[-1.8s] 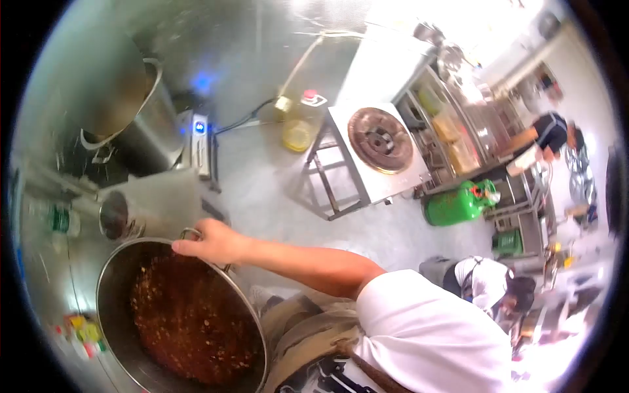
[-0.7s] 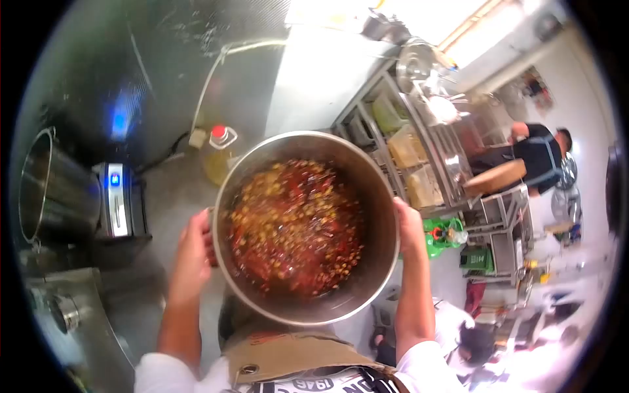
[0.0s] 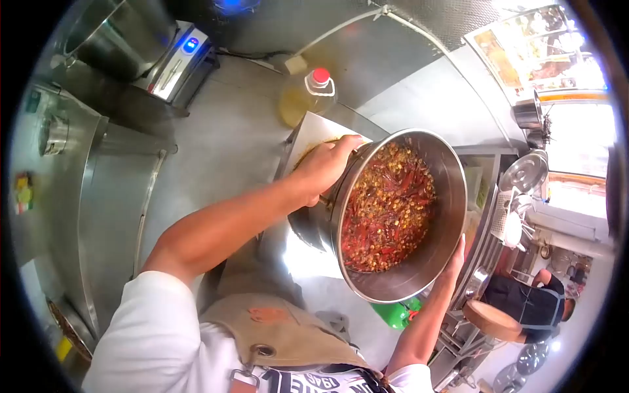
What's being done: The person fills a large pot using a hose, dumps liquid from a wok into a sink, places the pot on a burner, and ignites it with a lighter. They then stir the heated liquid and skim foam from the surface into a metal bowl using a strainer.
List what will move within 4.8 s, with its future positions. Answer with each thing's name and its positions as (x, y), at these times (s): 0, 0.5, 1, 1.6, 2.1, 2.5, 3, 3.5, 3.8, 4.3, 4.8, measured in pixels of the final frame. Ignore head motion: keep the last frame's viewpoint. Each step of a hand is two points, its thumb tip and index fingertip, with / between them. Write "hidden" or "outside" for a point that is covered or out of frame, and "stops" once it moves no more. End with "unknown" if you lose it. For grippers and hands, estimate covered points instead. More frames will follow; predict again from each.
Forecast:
left hand: (359, 138)/(355, 161) (348, 136)/(351, 159) (363, 157)/(361, 171) (351, 142)/(343, 154) (216, 270)/(217, 267) (245, 297)/(247, 305) (312, 341)/(306, 346) (322, 346)/(316, 351) (320, 347)/(315, 351) (325, 352)/(320, 355) (349, 344)/(342, 343)
right hand: (463, 235)/(451, 228) (463, 236)/(450, 229) (466, 233)/(452, 228) (459, 249)/(444, 246) (334, 357)/(319, 353) (414, 327)/(409, 329) (426, 317)/(422, 318) (432, 322)/(432, 322) (433, 322)/(434, 323) (427, 325)/(432, 322) (421, 323)/(423, 322)

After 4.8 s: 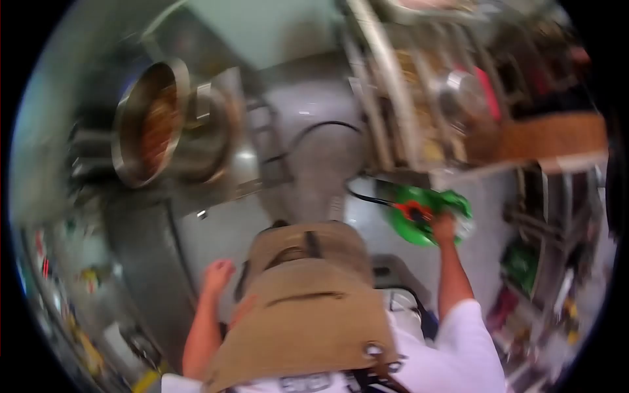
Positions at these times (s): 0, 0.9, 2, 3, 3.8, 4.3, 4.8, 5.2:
left hand: (228, 262)/(230, 265) (211, 215)/(213, 215) (203, 218)/(205, 220) (174, 275)/(177, 274) (72, 267)/(73, 269) (48, 261)/(45, 262) (44, 245)/(42, 242) (39, 261)/(37, 258)
right hand: (429, 218)/(437, 216) (267, 249)/(278, 251) (237, 224)/(246, 225) (183, 226)/(190, 223) (148, 216)/(152, 215) (128, 218)/(130, 218) (145, 243)/(149, 246) (130, 240)/(134, 240)

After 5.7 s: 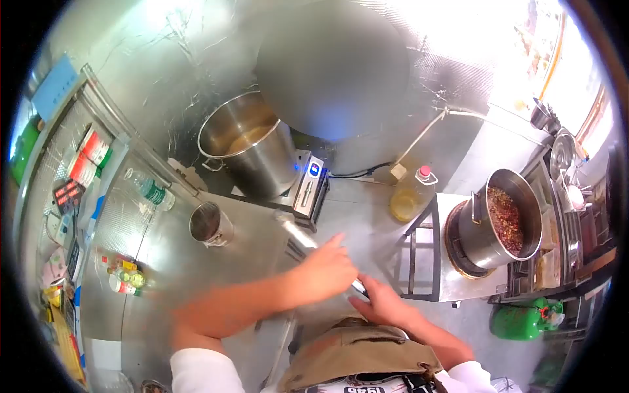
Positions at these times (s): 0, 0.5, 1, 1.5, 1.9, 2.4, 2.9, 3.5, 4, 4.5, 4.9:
long gas lighter with black handle: (319, 253) (403, 270) (421, 258) (428, 263) (430, 261) (435, 262) (431, 261) (433, 260) (402, 272) (372, 281) (371, 279)
left hand: (336, 276)/(338, 270) (388, 295)/(390, 277) (412, 278)/(417, 272) (422, 279)/(426, 273) (426, 274)/(430, 270) (430, 272)/(432, 269) (426, 271)/(430, 268) (428, 270)/(430, 266) (391, 289)/(397, 286) (364, 297)/(368, 294) (364, 295)/(368, 292)
right hand: (353, 300)/(356, 281) (395, 270)/(386, 277) (445, 308)/(445, 312) (448, 311)/(447, 315) (450, 308)/(447, 309) (444, 306)/(447, 303) (447, 307)/(449, 306) (447, 311)/(450, 309) (447, 306)/(452, 302) (448, 308)/(450, 305) (448, 309)/(450, 307)

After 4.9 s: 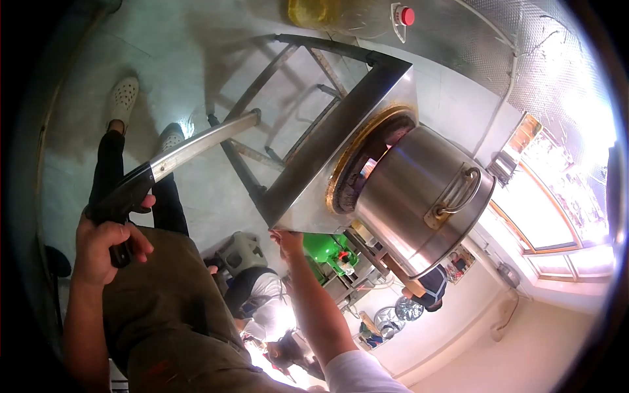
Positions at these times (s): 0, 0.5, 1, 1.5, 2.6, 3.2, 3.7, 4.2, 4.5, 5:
long gas lighter with black handle: (152, 172) (159, 174) (157, 172) (156, 174) (156, 176) (166, 188) hidden hidden hidden hidden
left hand: (121, 231)/(137, 197) (128, 222)/(147, 199) (129, 222)/(145, 199) (126, 233)/(140, 197) (126, 235)/(140, 200) (142, 261)/(152, 221) unknown
right hand: (275, 228)/(277, 223) (275, 230)/(278, 224) (276, 224)/(281, 218) (276, 225)/(283, 217) (275, 226)/(279, 221) (269, 237)/(266, 234) (218, 224)/(215, 216) (239, 175)/(240, 172) (225, 173)/(215, 185) (269, 57)/(269, 51)

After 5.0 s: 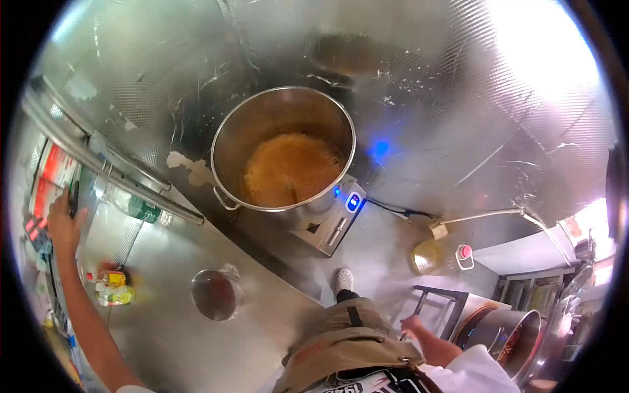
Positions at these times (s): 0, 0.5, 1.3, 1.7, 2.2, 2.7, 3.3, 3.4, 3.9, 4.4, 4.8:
long gas lighter with black handle: (75, 192) (79, 215) stops
metal ladle with wooden handle: (292, 191) (292, 191) (292, 191) (292, 191) (292, 191) (292, 191) (292, 191) (292, 191) (292, 191) (280, 186) (274, 129)
left hand: (76, 207)/(64, 186) (81, 223)/(64, 196) (203, 357)/(197, 356) (260, 374)/(256, 375) unknown
right hand: (402, 330)/(402, 326) (372, 272)/(372, 277) (355, 278)/(360, 280) (343, 242)/(344, 242) unknown

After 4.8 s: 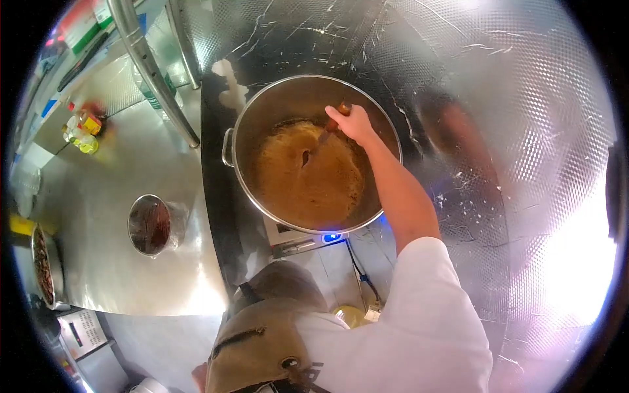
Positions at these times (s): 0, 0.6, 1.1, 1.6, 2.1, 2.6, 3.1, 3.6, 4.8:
metal ladle with wooden handle: (328, 130) hidden hidden (346, 162) (347, 178) (357, 176) (339, 180) (332, 179) (371, 184)
left hand: (209, 368)/(207, 372) (217, 371)/(221, 372) (228, 367)/(232, 369) (213, 360)/(210, 362) (207, 361)/(204, 363) (207, 357)/(204, 359) (204, 354)/(202, 356) (209, 360)/(208, 362) (191, 340)/(189, 342)
right hand: (328, 111)/(339, 121) (269, 137)/(277, 124) (343, 107)/(353, 112) (363, 159)/(365, 152) (376, 182)/(377, 183) (372, 184)/(378, 194) (341, 191)/(343, 198) (349, 204)/(352, 204) (389, 214)/(392, 221)

